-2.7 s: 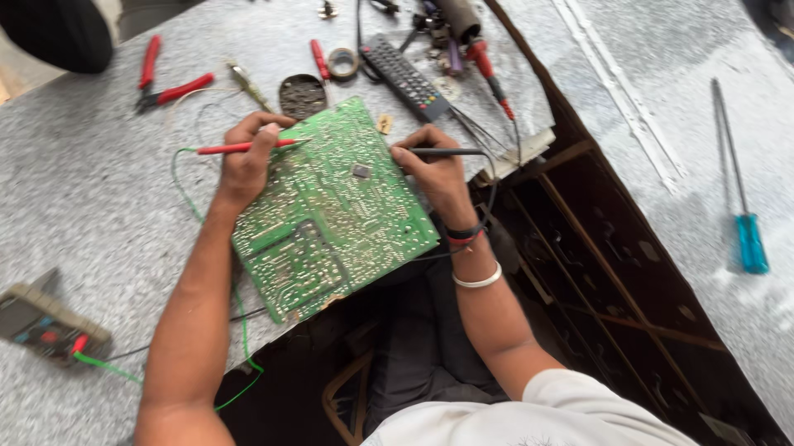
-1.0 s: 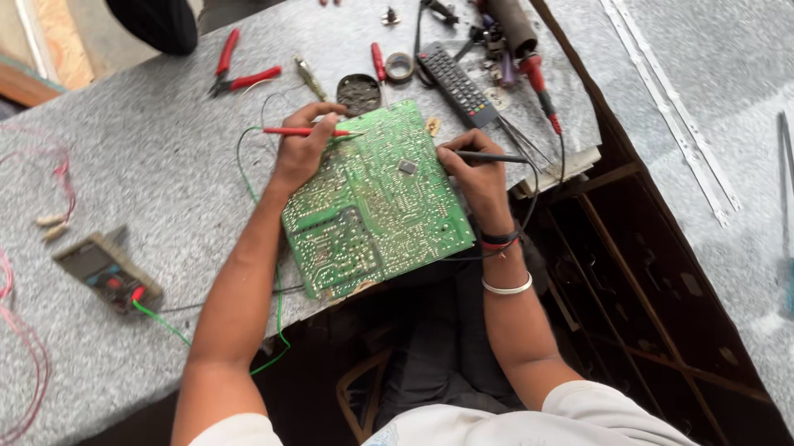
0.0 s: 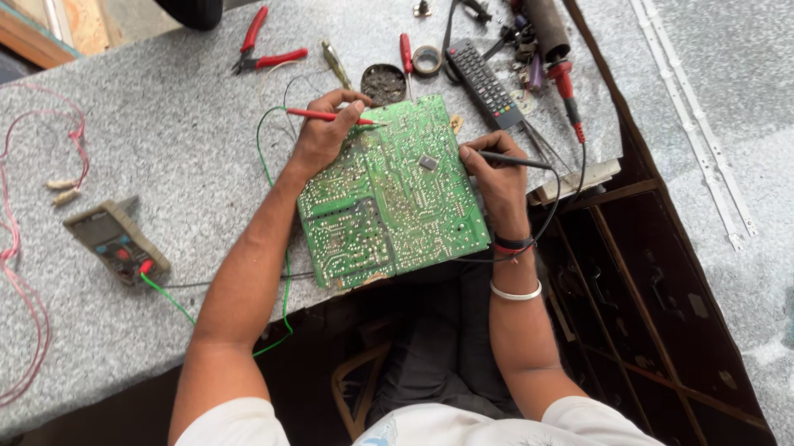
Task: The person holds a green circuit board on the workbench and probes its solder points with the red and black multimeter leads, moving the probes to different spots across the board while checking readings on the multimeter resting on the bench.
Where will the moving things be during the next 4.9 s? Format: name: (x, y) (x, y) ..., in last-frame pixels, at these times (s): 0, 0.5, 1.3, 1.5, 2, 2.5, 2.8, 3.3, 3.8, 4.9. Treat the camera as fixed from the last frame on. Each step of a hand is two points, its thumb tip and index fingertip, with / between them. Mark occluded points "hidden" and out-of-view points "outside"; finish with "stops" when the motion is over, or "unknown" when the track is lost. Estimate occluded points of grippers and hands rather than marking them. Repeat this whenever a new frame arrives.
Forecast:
green circuit board: (393, 197) (387, 200) (372, 204) (372, 205) (373, 206) (381, 200) (387, 197) stops
red multimeter probe: (331, 116) (329, 121) (314, 127) (314, 127) (314, 125) (321, 123) (327, 119) stops
black multimeter probe: (509, 159) (505, 162) (490, 168) (490, 168) (490, 168) (498, 164) (504, 160) stops
left hand: (360, 106)/(367, 104) (356, 108)/(364, 108) (342, 110)/(350, 114) (344, 110)/(352, 114) (343, 109)/(354, 117) (346, 108)/(358, 114) (352, 105)/(365, 110) (354, 104)/(367, 110) (348, 105)/(363, 111) (355, 103)/(367, 111)
right hand: (462, 150)/(469, 148) (460, 153)/(466, 152) (449, 159)/(454, 158) (449, 161)/(453, 160) (448, 160)/(454, 158) (455, 157)/(460, 157) stops

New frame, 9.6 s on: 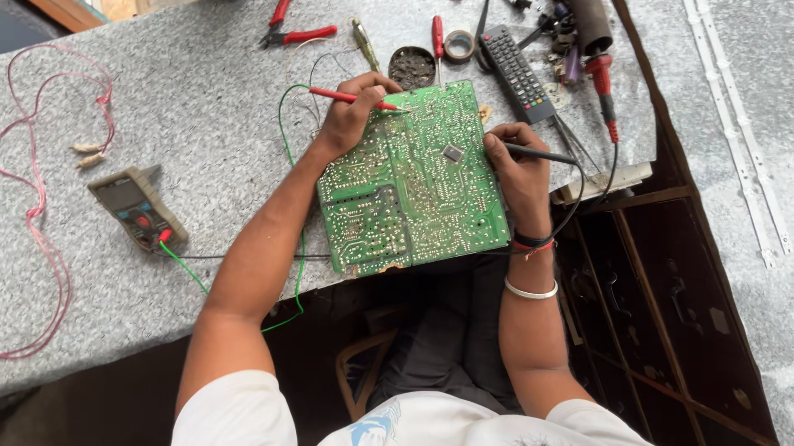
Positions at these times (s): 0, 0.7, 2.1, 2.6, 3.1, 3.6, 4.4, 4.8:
black multimeter probe: (533, 152) (534, 154) (552, 147) (544, 145) (544, 146) (536, 150) stops
right hand: (485, 138)/(488, 138) (485, 139)/(488, 137) (535, 123)/(518, 113) (514, 126)/(502, 117) (512, 130)/(498, 124) (496, 138)/(487, 132) (496, 137)/(486, 146) (498, 137)/(486, 144)

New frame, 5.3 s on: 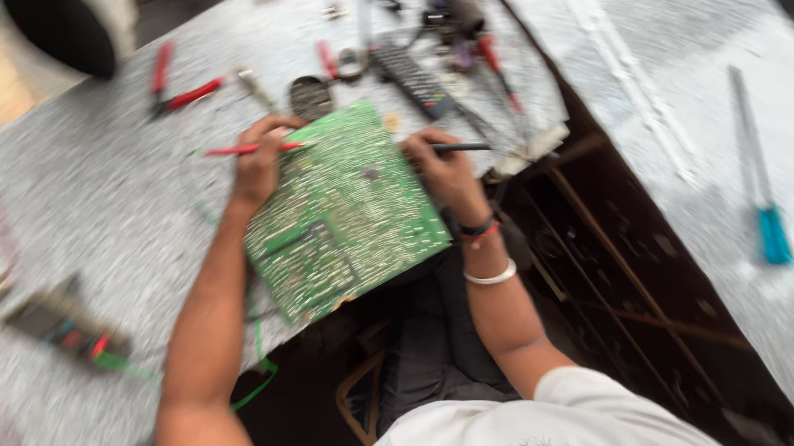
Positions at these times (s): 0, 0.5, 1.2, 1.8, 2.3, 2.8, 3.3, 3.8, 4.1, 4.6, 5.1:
green circuit board: (344, 214) (331, 221) (317, 224) (312, 221) (315, 222) (306, 217) (313, 220) (340, 212) (342, 211) (352, 215) (358, 218)
red multimeter probe: (257, 149) (243, 155) (234, 158) (230, 156) (233, 155) (228, 154) (231, 154) (252, 148) (254, 148) (267, 150) (272, 149)
black multimeter probe: (450, 147) (440, 152) (430, 155) (428, 153) (427, 153) (419, 152) (455, 152) (445, 151) (449, 149) stops
left hand: (278, 131)/(298, 130) (267, 138)/(287, 135) (258, 142)/(279, 136) (257, 140)/(276, 135) (259, 138)/(278, 134) (254, 138)/(274, 131) (255, 137)/(276, 134) (274, 131)/(295, 130) (274, 131)/(295, 129) (290, 131)/(310, 128) (296, 131)/(314, 129)
right hand: (409, 140)/(403, 149) (400, 148)/(392, 157) (395, 149)/(384, 157) (393, 147)/(381, 155) (393, 146)/(382, 153) (387, 148)/(378, 155) (419, 132)/(404, 125) (406, 141)/(398, 136) (411, 142)/(411, 140) (411, 141)/(415, 136) (410, 146)/(409, 139)

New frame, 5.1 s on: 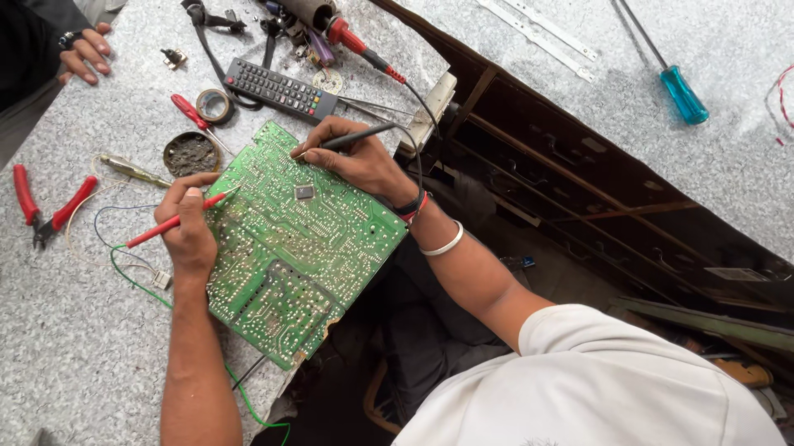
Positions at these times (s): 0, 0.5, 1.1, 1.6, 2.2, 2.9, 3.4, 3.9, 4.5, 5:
red multimeter probe: (177, 219) (183, 217) (187, 213) (178, 219) (177, 222) (177, 222) (187, 214) (193, 207) stops
black multimeter probe: (346, 139) (294, 173) (354, 137) (347, 140) (339, 135) (343, 135) (346, 129) (345, 123) (345, 125) (351, 143)
left hand: (192, 191)/(213, 180) (193, 188)/(215, 179) (198, 185)/(218, 175) (194, 190)/(214, 180) (191, 193)/(211, 182) (194, 194)/(215, 182) (198, 186)/(218, 176) (204, 178)/(224, 173) stops
right hand: (309, 158)/(307, 151) (311, 161)/(306, 156) (314, 147)/(302, 143) (305, 153)/(295, 146) (317, 132)/(315, 140) (319, 131)/(316, 143) (320, 126)/(319, 130) (328, 114)/(318, 120) (330, 112)/(319, 120) (318, 126)/(299, 134)

